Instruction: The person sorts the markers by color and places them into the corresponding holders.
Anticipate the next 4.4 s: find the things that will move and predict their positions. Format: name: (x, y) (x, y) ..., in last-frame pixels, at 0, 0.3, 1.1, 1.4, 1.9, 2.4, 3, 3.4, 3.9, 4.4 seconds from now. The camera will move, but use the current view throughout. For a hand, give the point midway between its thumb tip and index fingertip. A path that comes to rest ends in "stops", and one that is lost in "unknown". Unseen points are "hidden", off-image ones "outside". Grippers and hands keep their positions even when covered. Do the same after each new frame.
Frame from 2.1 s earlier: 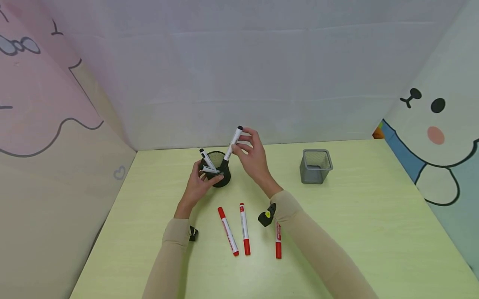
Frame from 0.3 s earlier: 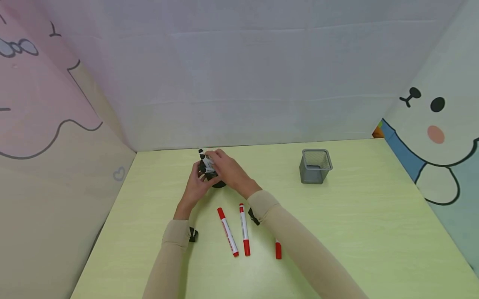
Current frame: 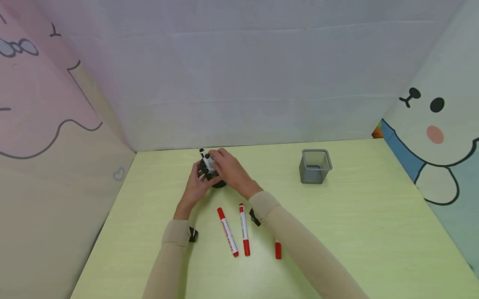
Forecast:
left hand: (212, 169) (212, 168) (212, 168) (212, 168) (212, 168) (207, 170) (204, 177) (205, 182) (211, 189) (216, 197)
right hand: (209, 159) (211, 158) (218, 156) (222, 157) (228, 160) (235, 164) (249, 169) (260, 173) (276, 178) (295, 182)

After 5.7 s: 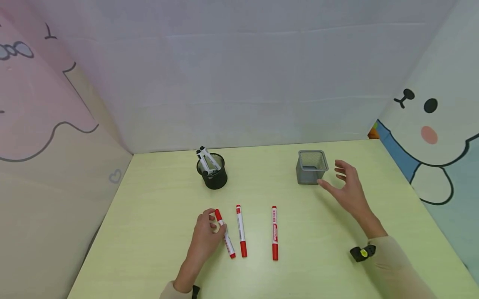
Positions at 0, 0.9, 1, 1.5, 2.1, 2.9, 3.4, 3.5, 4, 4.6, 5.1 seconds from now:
white marker with red cap: (225, 233) (225, 233) (225, 233) (226, 233) (227, 233) (225, 234) (225, 233) (225, 232) (230, 228) (239, 219) (245, 210)
left hand: (219, 218) (229, 236) (229, 237) (228, 242) (229, 241) (229, 242) (229, 241) (229, 240) (232, 232) (241, 223) (248, 212)
right hand: (327, 171) (324, 169) (322, 169) (319, 167) (317, 165) stops

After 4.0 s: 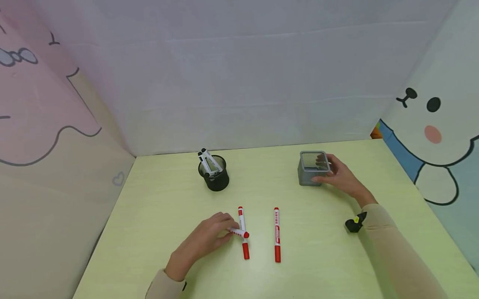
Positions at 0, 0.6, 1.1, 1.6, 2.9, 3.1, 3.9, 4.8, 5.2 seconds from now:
white marker with red cap: (232, 230) (241, 221) (247, 212) (252, 201) (275, 176) (279, 172) (294, 162) (304, 154) (310, 160)
left hand: (234, 234) (243, 224) (249, 213) (256, 203) (278, 177) (281, 174) (296, 160) (305, 151) (311, 156)

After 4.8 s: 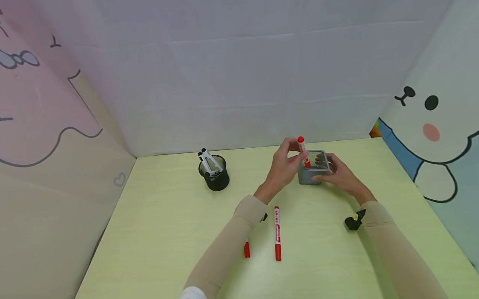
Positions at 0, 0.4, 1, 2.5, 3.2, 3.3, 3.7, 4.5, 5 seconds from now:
white marker with red cap: (304, 153) (310, 159) (314, 165) (317, 168) stops
left hand: (304, 150) (310, 155) (316, 162) (316, 170) (307, 177) (306, 179) (300, 186) (288, 201) (277, 209)

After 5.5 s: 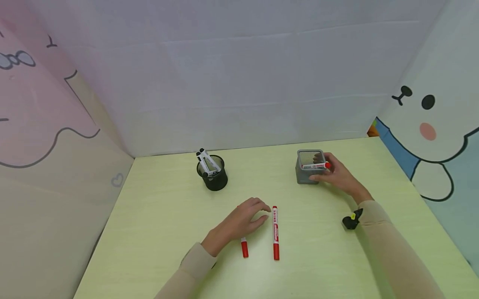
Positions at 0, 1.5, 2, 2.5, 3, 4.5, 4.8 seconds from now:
white marker with red cap: (242, 233) (243, 231) (245, 231) (245, 231) (247, 231) (262, 219) (265, 217)
left hand: (267, 216) (243, 233) (245, 234) (245, 233) (245, 232) (260, 221) (263, 219)

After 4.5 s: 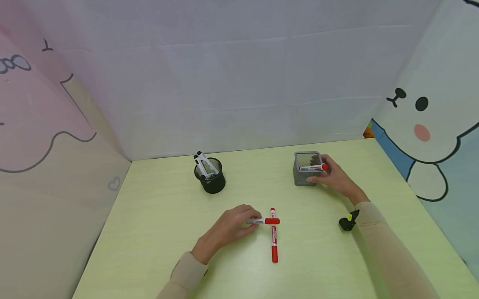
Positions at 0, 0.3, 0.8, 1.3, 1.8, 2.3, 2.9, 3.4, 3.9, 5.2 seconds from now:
white marker with red cap: (260, 221) (263, 219) (269, 219) (273, 218) (274, 218) (270, 218) (274, 218) (270, 209) (270, 203) (283, 185)
left hand: (258, 223) (261, 221) (266, 222) (269, 221) (269, 221) (267, 221) (270, 219) (269, 213) (269, 214) (286, 191)

